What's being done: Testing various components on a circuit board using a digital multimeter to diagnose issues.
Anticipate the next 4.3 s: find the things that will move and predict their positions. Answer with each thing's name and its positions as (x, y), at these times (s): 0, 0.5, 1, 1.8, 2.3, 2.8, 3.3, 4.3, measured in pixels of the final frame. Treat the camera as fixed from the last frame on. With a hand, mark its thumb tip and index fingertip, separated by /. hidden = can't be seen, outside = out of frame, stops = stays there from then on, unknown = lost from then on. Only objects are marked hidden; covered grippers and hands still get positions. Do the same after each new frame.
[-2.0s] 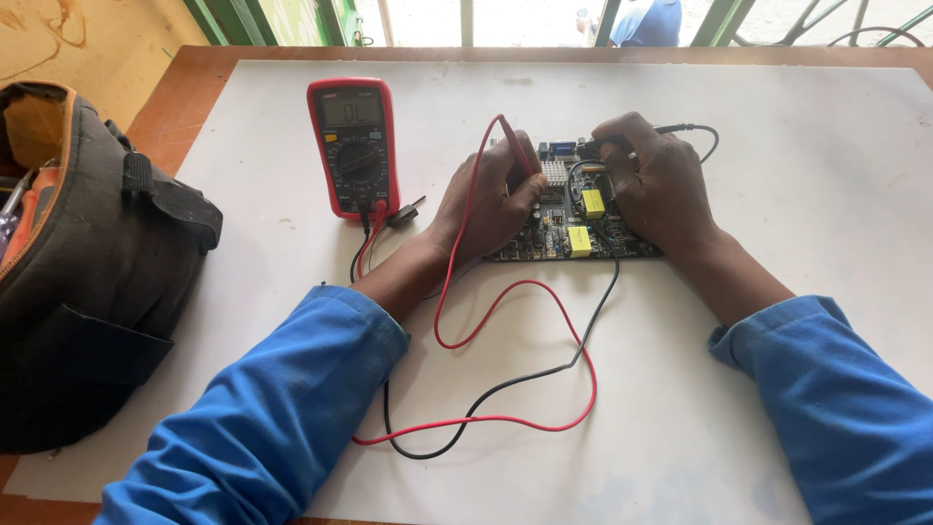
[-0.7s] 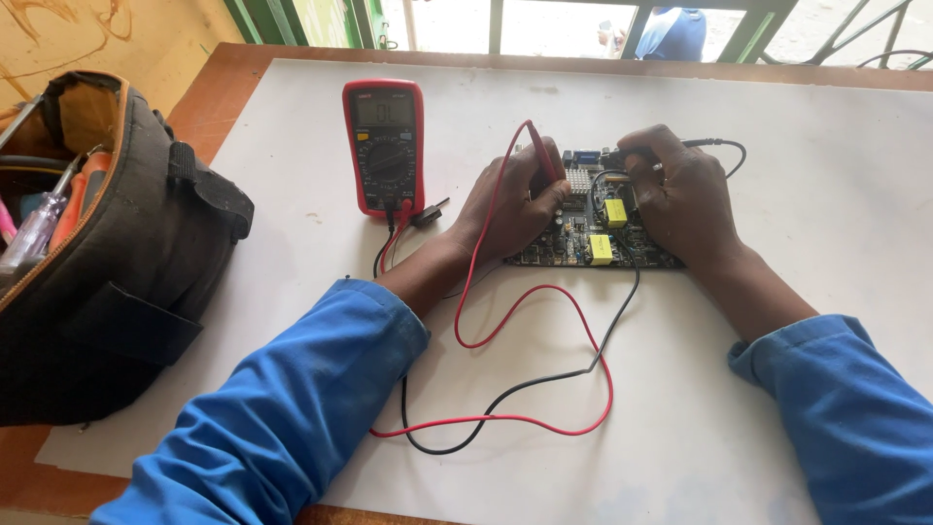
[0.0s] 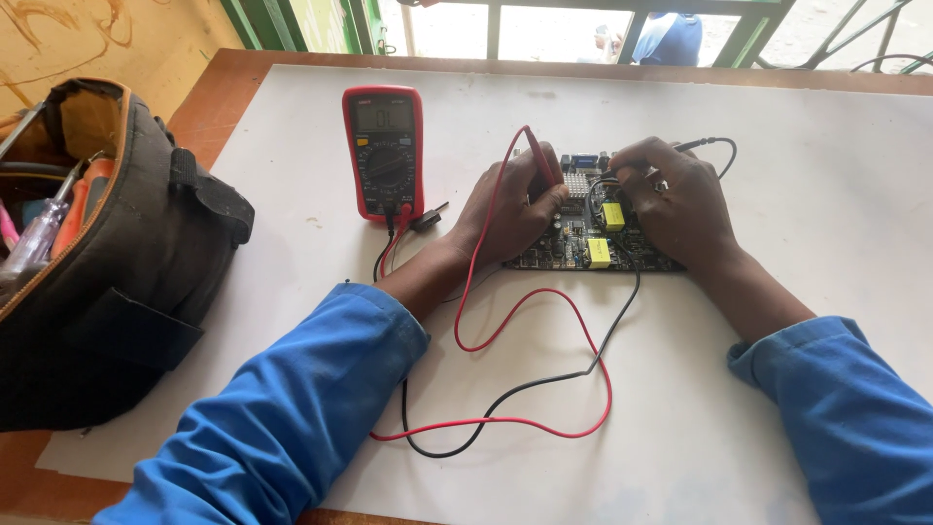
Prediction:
red multimeter probe: (541, 157) (542, 159) (542, 158) (541, 158) (543, 154) (548, 161) (543, 156) (509, 143)
left hand: (567, 186)/(562, 186) (565, 186)/(562, 186) (565, 186)/(562, 186) (564, 186)/(561, 184) (565, 184)/(562, 183) (568, 187)/(561, 184) (565, 187)/(560, 184) (521, 163)/(518, 161)

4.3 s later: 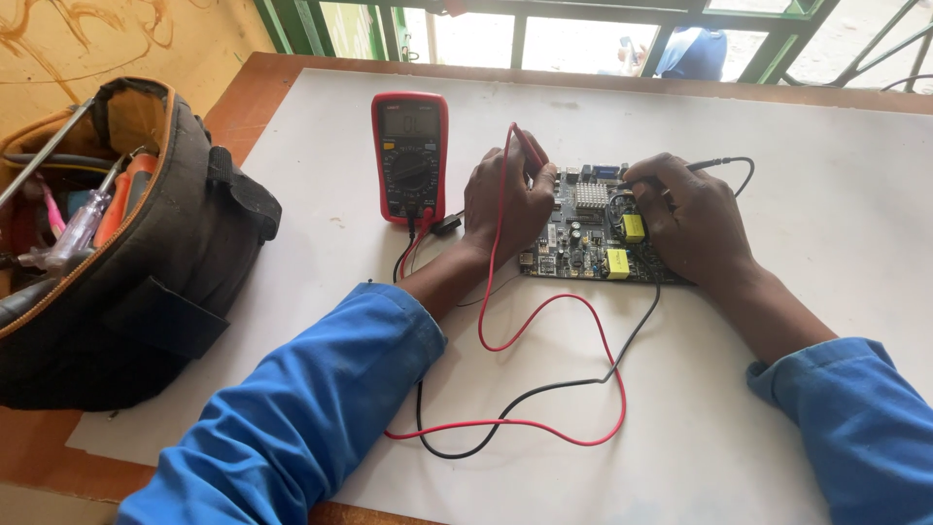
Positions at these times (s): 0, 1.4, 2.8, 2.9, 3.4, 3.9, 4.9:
black multimeter probe: (684, 169) (633, 175) (632, 177) stops
right hand: (645, 179)/(626, 175) (602, 187)/(577, 181) (610, 195)/(575, 182) (609, 194)/(575, 181) (607, 194)/(577, 181) (606, 196)/(576, 183) (599, 198)/(575, 188)

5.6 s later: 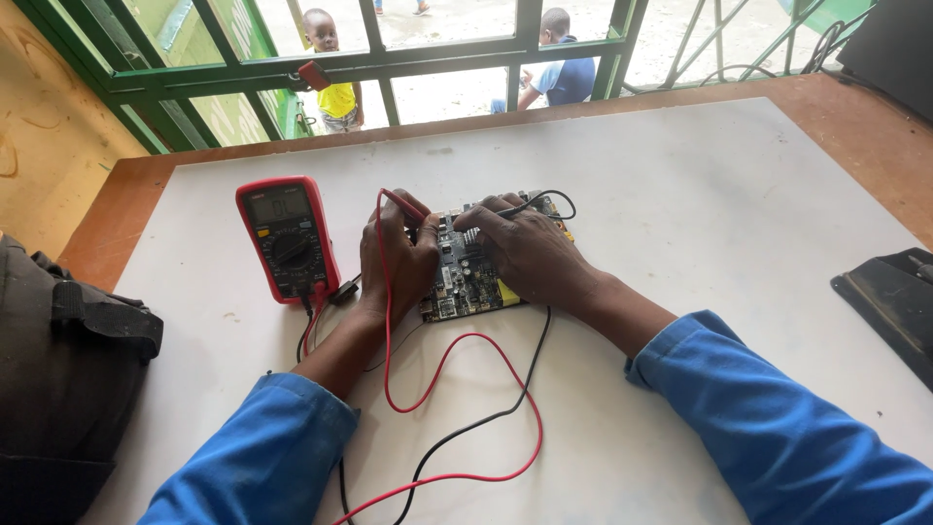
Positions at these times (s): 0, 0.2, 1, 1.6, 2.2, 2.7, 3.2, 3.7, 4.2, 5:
black multimeter probe: (501, 214) (501, 214) (502, 215) (529, 207) (577, 208) (574, 209) (559, 210) (560, 211) (556, 212) (550, 210)
right hand: (482, 231)/(457, 230) (481, 231)/(457, 230) (481, 233)/(456, 228) (490, 236)/(489, 232) (543, 240)/(545, 239) (545, 244)/(550, 239) (533, 252)/(537, 242) (532, 254)/(543, 249) (534, 266)/(536, 257) (526, 266)/(532, 258)

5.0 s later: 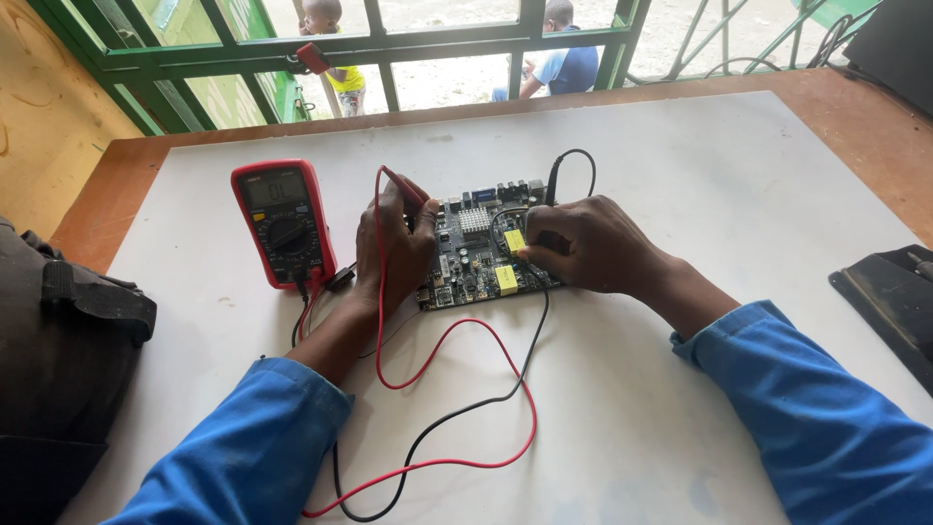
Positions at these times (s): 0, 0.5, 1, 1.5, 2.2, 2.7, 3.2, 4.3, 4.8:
red multimeter probe: (407, 188) (411, 189) (450, 201) (500, 230) (520, 238) (522, 243) (508, 233) (498, 227) (418, 190)
black multimeter probe: (550, 197) (547, 197) (547, 196) (566, 188) stops
left hand: (431, 203)/(428, 205) (437, 201)/(433, 202) (480, 211)/(474, 211) (525, 254)/(527, 241) (535, 258)/(536, 255) (531, 259)/(530, 258) (526, 250)/(520, 247) (521, 240)/(515, 241) (443, 199)/(443, 201)
right hand: (524, 254)/(530, 246) (522, 252)/(527, 244) (523, 248)/(528, 245) (541, 227)/(542, 229) (538, 229)/(548, 234) (541, 226)/(553, 235) (543, 208)/(552, 217) (540, 214)/(543, 222) (526, 208)/(531, 218)

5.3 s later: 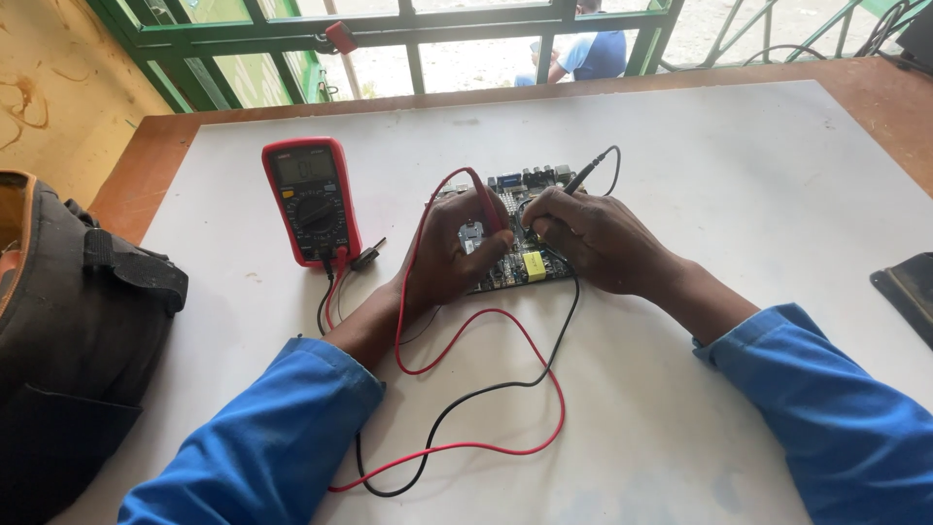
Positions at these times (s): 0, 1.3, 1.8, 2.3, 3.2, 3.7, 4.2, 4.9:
red multimeter probe: (488, 206) (508, 222) (509, 223) (506, 215) (467, 181) (459, 174) (452, 168) (482, 140)
black multimeter probe: (573, 184) (563, 194) (563, 193) (565, 192) (581, 187) (603, 168) (593, 173) (587, 174)
left hand: (524, 232)/(514, 228) (530, 251)/(514, 241) (532, 250)/(519, 241) (528, 245)/(517, 233) (492, 197)/(488, 196) (486, 192)/(483, 189) (481, 184)/(478, 182) (509, 160)/(505, 153)
right hand: (537, 221)/(525, 221) (531, 232)/(521, 237) (529, 231)/(519, 235) (526, 229)/(520, 232) (544, 210)/(523, 204) (583, 177)/(555, 168) (570, 185)/(551, 176) (557, 184)/(545, 184)

